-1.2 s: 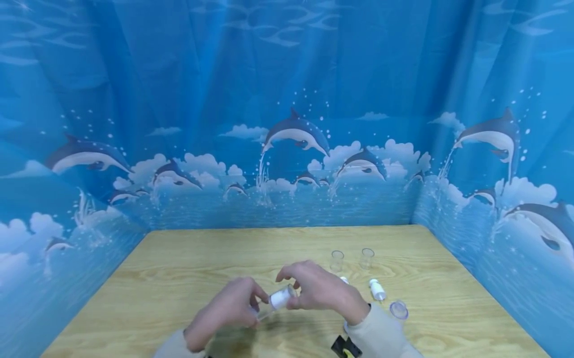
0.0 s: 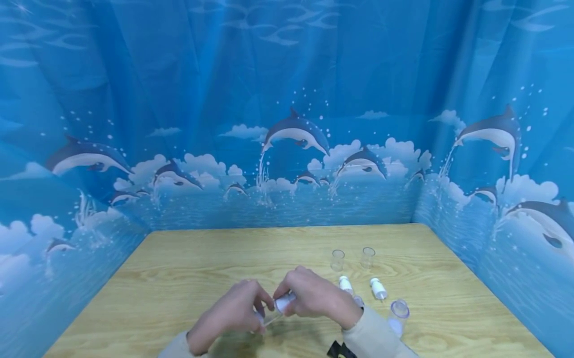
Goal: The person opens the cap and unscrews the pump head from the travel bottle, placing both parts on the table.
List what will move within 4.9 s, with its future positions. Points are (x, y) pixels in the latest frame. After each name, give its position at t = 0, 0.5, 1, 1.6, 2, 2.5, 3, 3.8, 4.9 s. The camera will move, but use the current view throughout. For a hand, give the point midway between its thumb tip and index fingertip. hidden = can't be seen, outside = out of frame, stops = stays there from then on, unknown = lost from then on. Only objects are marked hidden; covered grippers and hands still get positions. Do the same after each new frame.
clear travel bottle: (266, 317) (266, 318) (267, 320) (266, 319) (266, 319) (260, 316) (258, 313) (255, 311) (252, 311)
clear plastic cap: (291, 299) (291, 300) (292, 301) (291, 300) (291, 299) (300, 286) (298, 289) stops
white pump head: (284, 303) (284, 304) (286, 305) (285, 304) (285, 304) (281, 299) (279, 299) (276, 299) (272, 301)
left hand: (268, 323) (269, 325) (268, 327) (268, 326) (267, 325) (260, 325) (258, 321) (255, 320) (251, 318)
right hand: (278, 311) (278, 311) (280, 312) (278, 310) (279, 309) (294, 292) (293, 296) (295, 300) (302, 298)

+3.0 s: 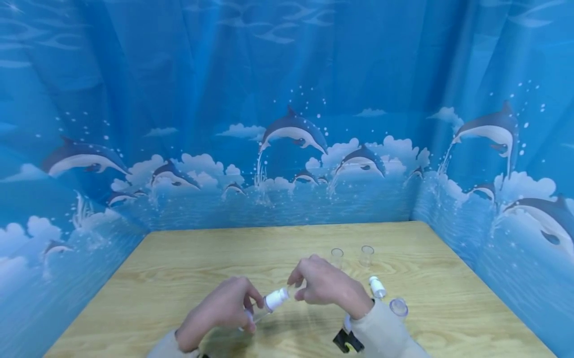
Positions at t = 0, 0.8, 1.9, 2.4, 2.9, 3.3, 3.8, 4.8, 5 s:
clear plastic cap: (297, 288) (298, 290) (299, 291) (300, 290) (302, 281) (302, 276) (302, 270) (311, 258) (311, 259)
right hand: (291, 295) (294, 299) (300, 297) (299, 294) (302, 285) (303, 277) (301, 269) (308, 254) (308, 252)

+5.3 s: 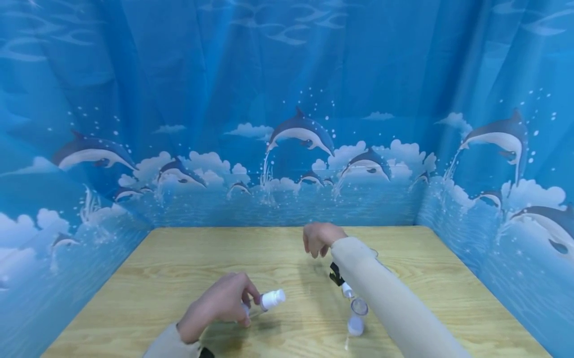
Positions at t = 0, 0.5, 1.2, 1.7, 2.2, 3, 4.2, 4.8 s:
right hand: (310, 255) (309, 257) (309, 261) (309, 263) (308, 265) (300, 257) (277, 300) (273, 306)

